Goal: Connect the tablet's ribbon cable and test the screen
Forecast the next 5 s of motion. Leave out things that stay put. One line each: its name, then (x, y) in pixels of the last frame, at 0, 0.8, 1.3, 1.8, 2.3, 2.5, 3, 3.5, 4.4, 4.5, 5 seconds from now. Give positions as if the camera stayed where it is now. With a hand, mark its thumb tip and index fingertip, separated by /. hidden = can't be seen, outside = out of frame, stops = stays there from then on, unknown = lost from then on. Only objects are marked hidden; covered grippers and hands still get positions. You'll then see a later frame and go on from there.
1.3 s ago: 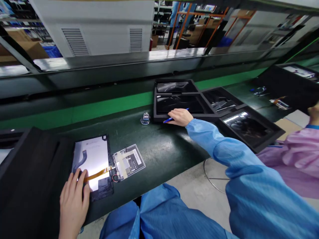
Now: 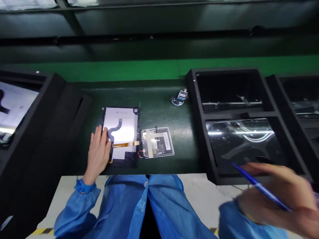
tablet screen panel: (120, 137) (135, 140) (132, 138) (134, 136) (135, 137) (133, 139) (136, 139) (133, 141) stops
blue pen: (260, 187) (174, 152) (155, 168) (152, 171) (162, 157) (161, 150) (156, 156) (164, 158) (162, 161) stops
orange ribbon cable: (126, 144) (126, 144) (126, 144) (126, 144) (126, 144) (135, 150) (133, 161) (144, 152) (141, 154) stops
left hand: (110, 142)/(107, 128) (128, 136)/(128, 136) (132, 139)/(129, 130) (130, 139)/(130, 130) (127, 137)/(129, 131) (121, 135)/(127, 130) (140, 127)/(135, 125) (118, 138)/(128, 159) (138, 152)/(134, 156) stops
right hand: (288, 202)/(240, 153) (168, 143)/(160, 138) (132, 155)/(140, 165) (134, 157)/(140, 167) (150, 145)/(147, 144) (151, 141)/(153, 143) (138, 162)/(148, 154) (144, 155)/(144, 148) (140, 153)/(144, 156) stops

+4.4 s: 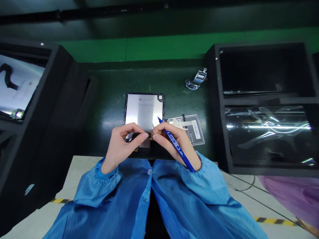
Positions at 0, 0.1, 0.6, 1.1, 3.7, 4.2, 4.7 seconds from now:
tablet screen panel: (144, 122) (144, 122) (144, 122) (144, 122) (124, 133) (131, 134) (141, 134)
blue pen: (176, 144) (176, 144) (177, 145) (177, 145) (199, 132) (202, 127) (206, 162)
orange ribbon cable: (153, 136) (153, 136) (153, 137) (153, 137) (165, 136) (165, 136) hidden
left hand: (149, 134)/(144, 138) (149, 134)/(144, 138) (150, 136)/(144, 139) (151, 137)/(145, 140) (89, 127)/(106, 119) unknown
right hand: (152, 135)/(156, 139) (152, 135)/(156, 139) (153, 136)/(157, 140) (152, 136)/(157, 140) (192, 124)/(188, 125) (195, 120)/(191, 115) (190, 146)/(186, 140)

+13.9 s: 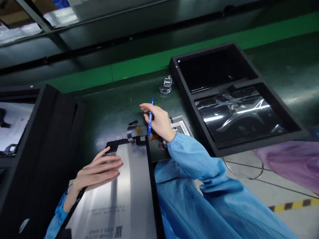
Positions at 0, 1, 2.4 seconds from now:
tablet screen panel: (117, 196) (130, 141) (126, 138)
blue pen: (151, 118) (172, 126) (158, 139)
orange ribbon cable: (153, 137) (155, 135) (144, 139)
left hand: (116, 172)/(123, 170) (103, 146)/(125, 136) (138, 140)/(137, 142)
right hand: (146, 115)/(139, 107) (154, 124)/(157, 118) (142, 138)/(152, 136)

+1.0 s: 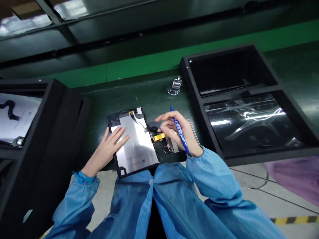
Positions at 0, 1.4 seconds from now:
blue pen: (179, 131) (163, 143)
orange ribbon cable: (159, 137) (148, 140)
left hand: (106, 144)/(128, 136) (142, 142)/(140, 144)
right hand: (160, 128)/(164, 122) (146, 141)/(157, 139)

